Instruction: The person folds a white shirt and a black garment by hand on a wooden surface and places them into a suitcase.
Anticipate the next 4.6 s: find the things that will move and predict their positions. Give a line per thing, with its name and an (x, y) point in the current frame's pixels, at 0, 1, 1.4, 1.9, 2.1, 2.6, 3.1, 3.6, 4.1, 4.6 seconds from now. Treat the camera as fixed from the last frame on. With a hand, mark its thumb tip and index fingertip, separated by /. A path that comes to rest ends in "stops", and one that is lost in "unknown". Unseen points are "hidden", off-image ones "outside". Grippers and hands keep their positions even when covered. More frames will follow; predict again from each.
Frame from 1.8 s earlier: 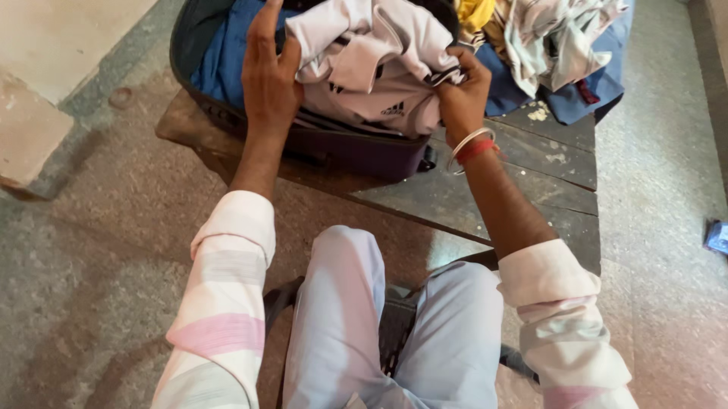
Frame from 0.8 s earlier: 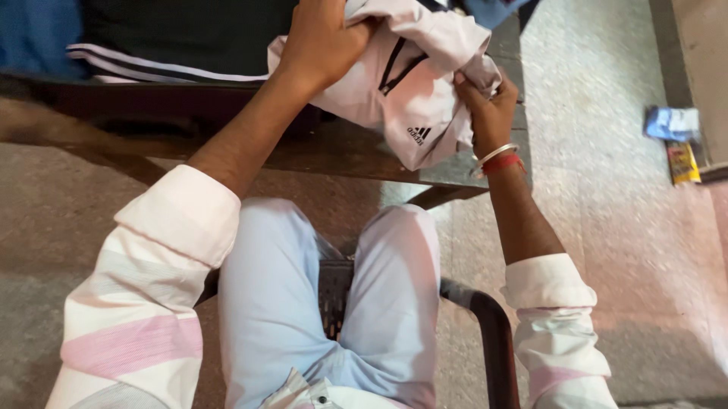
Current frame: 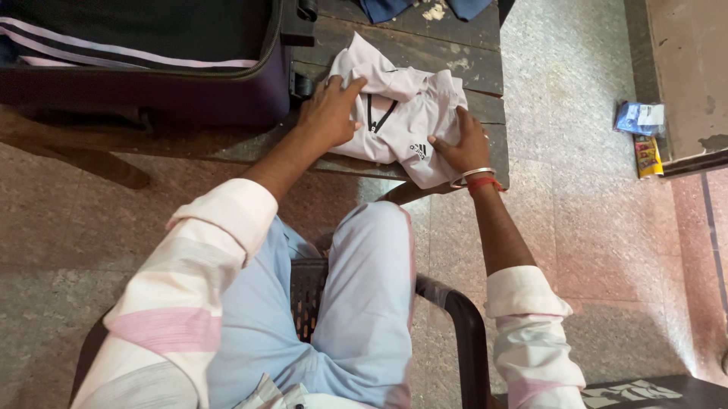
white shirt with black stripes: (398, 111) (401, 113) (401, 111) (404, 114) (403, 114) (400, 113) (388, 97) (389, 87) (389, 105) (413, 111)
left hand: (358, 128)/(362, 77) (351, 118)/(350, 87) (359, 127)/(349, 92) (369, 114)/(353, 69) (372, 99)/(351, 60) (381, 129)/(361, 81) (387, 152)/(365, 112) (372, 138)/(359, 115) (365, 129)/(366, 103) (363, 127)/(364, 101)
right hand: (430, 140)/(460, 107) (444, 131)/(459, 112) (447, 122)/(465, 111) (458, 118)/(466, 114) (460, 117)/(468, 115) (428, 124)/(458, 101) (392, 81)/(386, 30) (363, 111)/(372, 84) (410, 108)/(407, 104) (500, 158)/(509, 152)

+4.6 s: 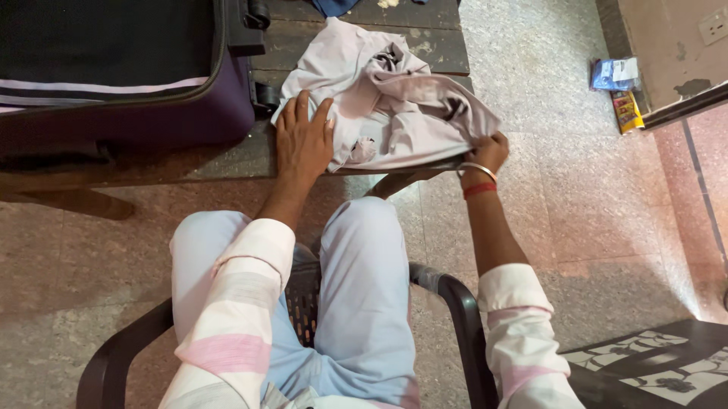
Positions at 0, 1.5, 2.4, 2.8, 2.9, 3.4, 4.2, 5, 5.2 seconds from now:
white shirt with black stripes: (381, 102) (383, 96) (386, 101) (384, 102) (386, 103) (384, 103) (397, 97) stops
left hand: (331, 126)/(327, 100) (341, 108)/(331, 79) (339, 109)/(327, 79) (338, 110)/(327, 80) (338, 111)/(326, 81) (334, 106)/(321, 83) (364, 117)/(357, 102) (372, 122)/(363, 88) (390, 140)/(392, 111)
right hand: (477, 137)/(485, 129) (503, 88)/(540, 79) (443, 117)/(460, 110) (410, 92)/(430, 69) (413, 98)/(432, 90) (405, 136)/(425, 101) (425, 95)/(443, 87) (424, 110)/(443, 94) (426, 110)/(443, 95)

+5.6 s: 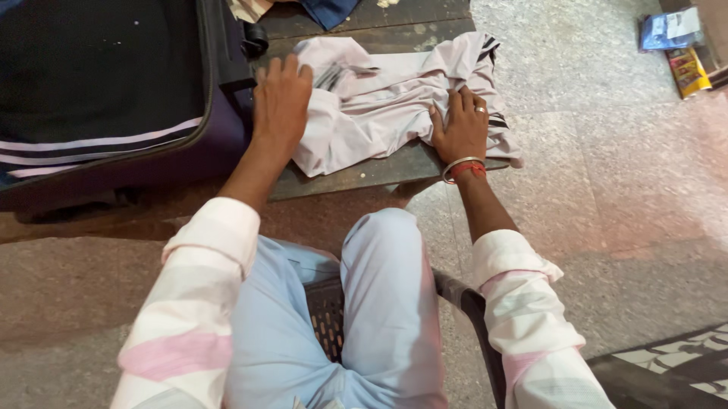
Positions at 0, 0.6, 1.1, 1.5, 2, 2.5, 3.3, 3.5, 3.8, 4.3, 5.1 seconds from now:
white shirt with black stripes: (392, 102) (384, 100) (372, 97) (367, 101) (376, 102) (370, 106) (367, 100) (369, 99) (361, 91) (366, 86) (363, 85)
left hand: (293, 91)/(302, 83) (345, 118)/(354, 77) (303, 40)/(302, 31) (320, 65)/(327, 42) (295, 166)/(292, 158) (283, 189)/(264, 189) (362, 138)/(351, 102) (359, 133)/(351, 100) (342, 96)/(313, 69) (346, 110)/(318, 70) (289, 177)/(305, 142)
right hand: (432, 110)/(450, 92) (434, 110)/(453, 94) (432, 111)/(454, 97) (434, 111)/(456, 98) (435, 109)/(457, 99) (438, 108)/(460, 98) (440, 105)/(459, 91) (447, 96)/(467, 81) (467, 74)/(490, 69) (475, 73)/(496, 73) (456, 112)/(464, 87)

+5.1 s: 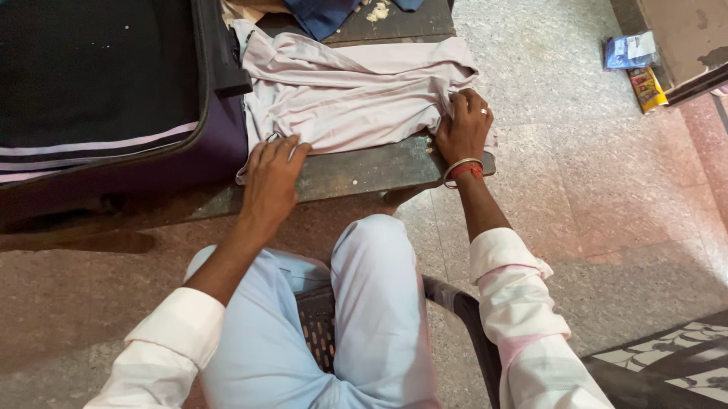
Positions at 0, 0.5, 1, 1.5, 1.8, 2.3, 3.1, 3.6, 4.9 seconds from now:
white shirt with black stripes: (358, 93) (361, 100) (357, 102) (359, 107) stops
left hand: (286, 180)/(302, 146) (301, 185)/(291, 152) (284, 168)/(296, 147) (272, 185)/(285, 159) (269, 159)/(282, 146) (283, 165)/(277, 130) (297, 154)/(297, 129) (281, 149)/(292, 140) (304, 166)/(291, 140)
right hand: (445, 120)/(453, 97) (448, 129)/(453, 113) (446, 135)/(448, 124) (446, 134)/(451, 117) (446, 120)/(455, 108) (449, 121)/(462, 100) (447, 120)/(461, 103) (442, 115)/(448, 110) (439, 115)/(446, 110)

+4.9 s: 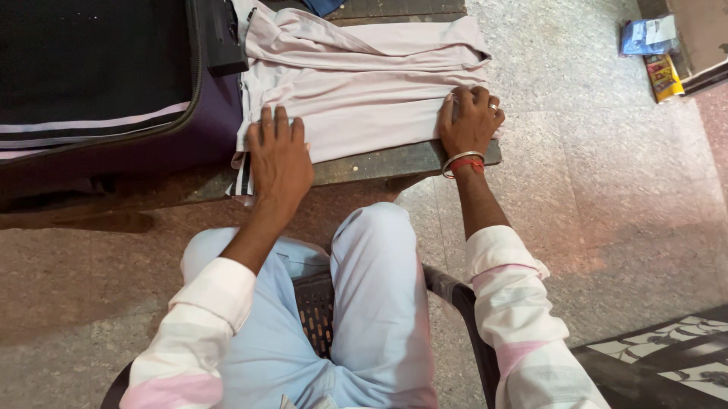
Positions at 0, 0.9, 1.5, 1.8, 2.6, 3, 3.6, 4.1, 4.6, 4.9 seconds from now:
left hand: (308, 145)/(296, 118) (281, 143)/(289, 129) (305, 156)/(332, 132) (289, 186)/(316, 164) (332, 144)/(322, 121) (317, 142)/(314, 120) (306, 140)/(303, 125) (310, 145)/(311, 127) (324, 149)/(326, 128) (327, 145)/(322, 124)
right hand: (449, 97)/(457, 92) (463, 109)/(467, 98) (464, 110)/(473, 100) (457, 110)/(464, 100) (448, 121)/(456, 99) (448, 150)/(455, 125) (442, 152)/(456, 152) (471, 130)/(477, 128) (444, 107)/(460, 96) (458, 93)/(466, 99)

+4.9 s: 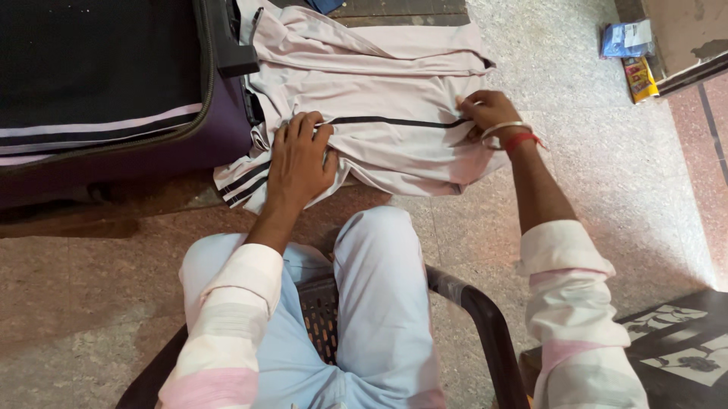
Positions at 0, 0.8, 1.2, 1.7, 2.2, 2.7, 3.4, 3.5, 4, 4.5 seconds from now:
white shirt with black stripes: (366, 105) (366, 107) (372, 102) (371, 102) (371, 94) (371, 93) (370, 91) (368, 90) (364, 90) (375, 96)
left hand: (332, 153)/(327, 132) (333, 153)/(326, 130) (333, 153)/(327, 129) (335, 153)/(327, 132) (334, 152)/(327, 131) (335, 154)/(328, 130) (336, 155)/(327, 131) (336, 154)/(328, 131) (332, 152)/(329, 131) (321, 146)/(317, 113)
right hand: (459, 102)/(465, 107) (457, 42)/(459, 44) outside (370, 60)/(369, 36) (365, 7)/outside (331, 47)/(313, 19) (297, 15)/outside (299, 29)/outside (368, 73)/(356, 49) (425, 156)/(440, 116)

